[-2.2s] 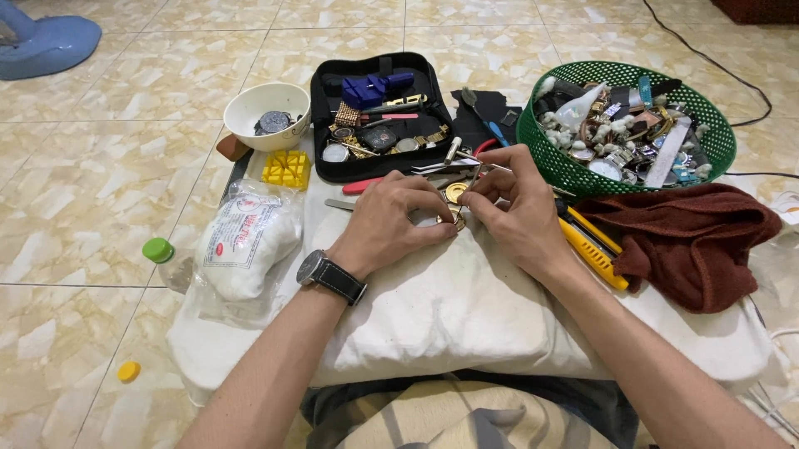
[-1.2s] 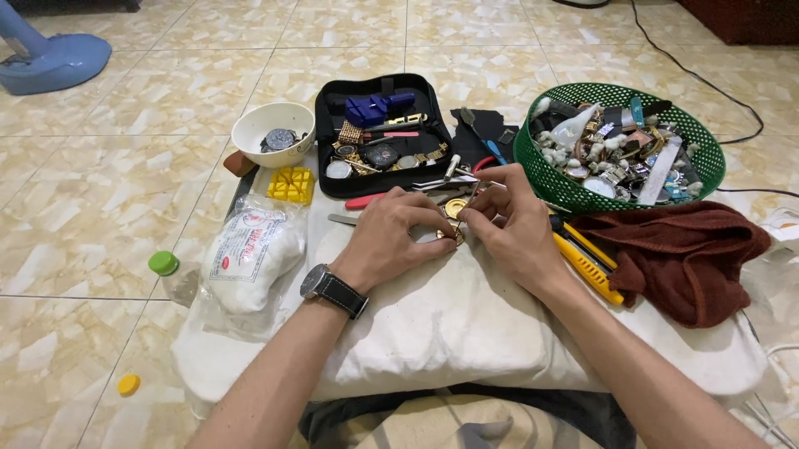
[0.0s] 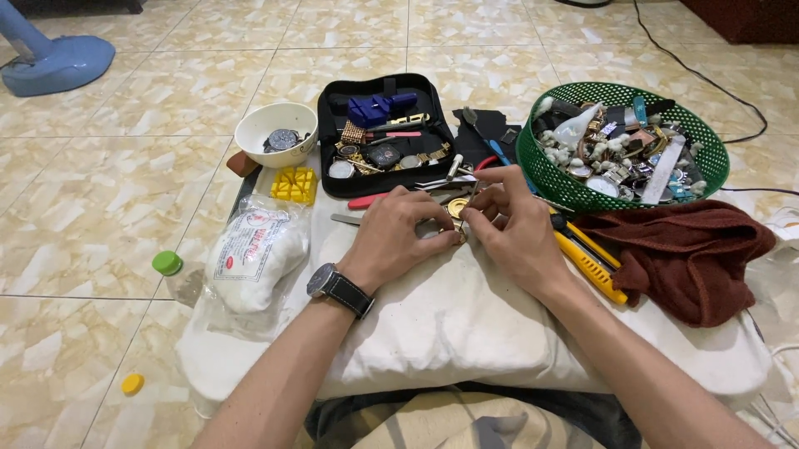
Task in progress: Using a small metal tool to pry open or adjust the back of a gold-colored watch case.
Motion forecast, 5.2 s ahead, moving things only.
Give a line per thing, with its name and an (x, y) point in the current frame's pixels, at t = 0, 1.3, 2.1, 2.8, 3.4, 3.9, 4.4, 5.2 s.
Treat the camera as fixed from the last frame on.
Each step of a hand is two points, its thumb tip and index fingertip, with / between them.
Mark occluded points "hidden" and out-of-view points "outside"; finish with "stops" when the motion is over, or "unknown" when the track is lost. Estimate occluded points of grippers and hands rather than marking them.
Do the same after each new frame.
right hand: (472, 215)/(477, 175) (469, 210)/(473, 174) (470, 211)/(472, 176) (467, 213)/(467, 180) (463, 213)/(460, 181) (467, 217)/(466, 183) (476, 203)/(484, 164) (471, 212)/(478, 172)

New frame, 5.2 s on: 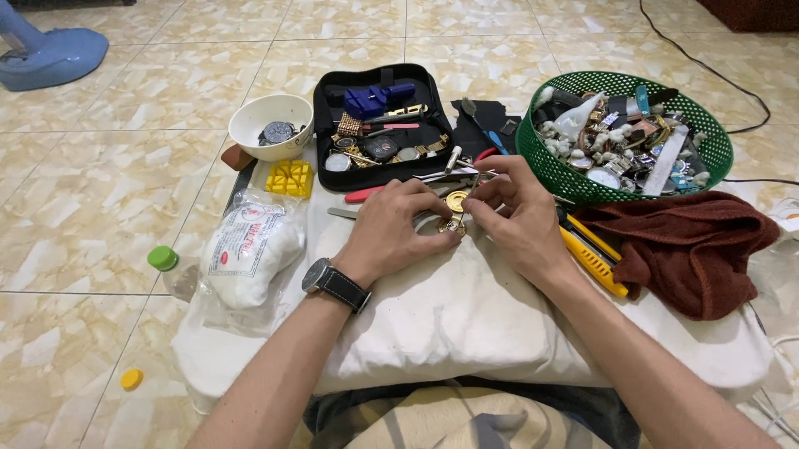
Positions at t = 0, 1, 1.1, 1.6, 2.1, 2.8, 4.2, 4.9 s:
right hand: (470, 205)/(476, 164) (463, 207)/(468, 170) (468, 205)/(473, 168) (467, 204)/(474, 165) (462, 208)/(462, 172) (467, 206)/(470, 170) stops

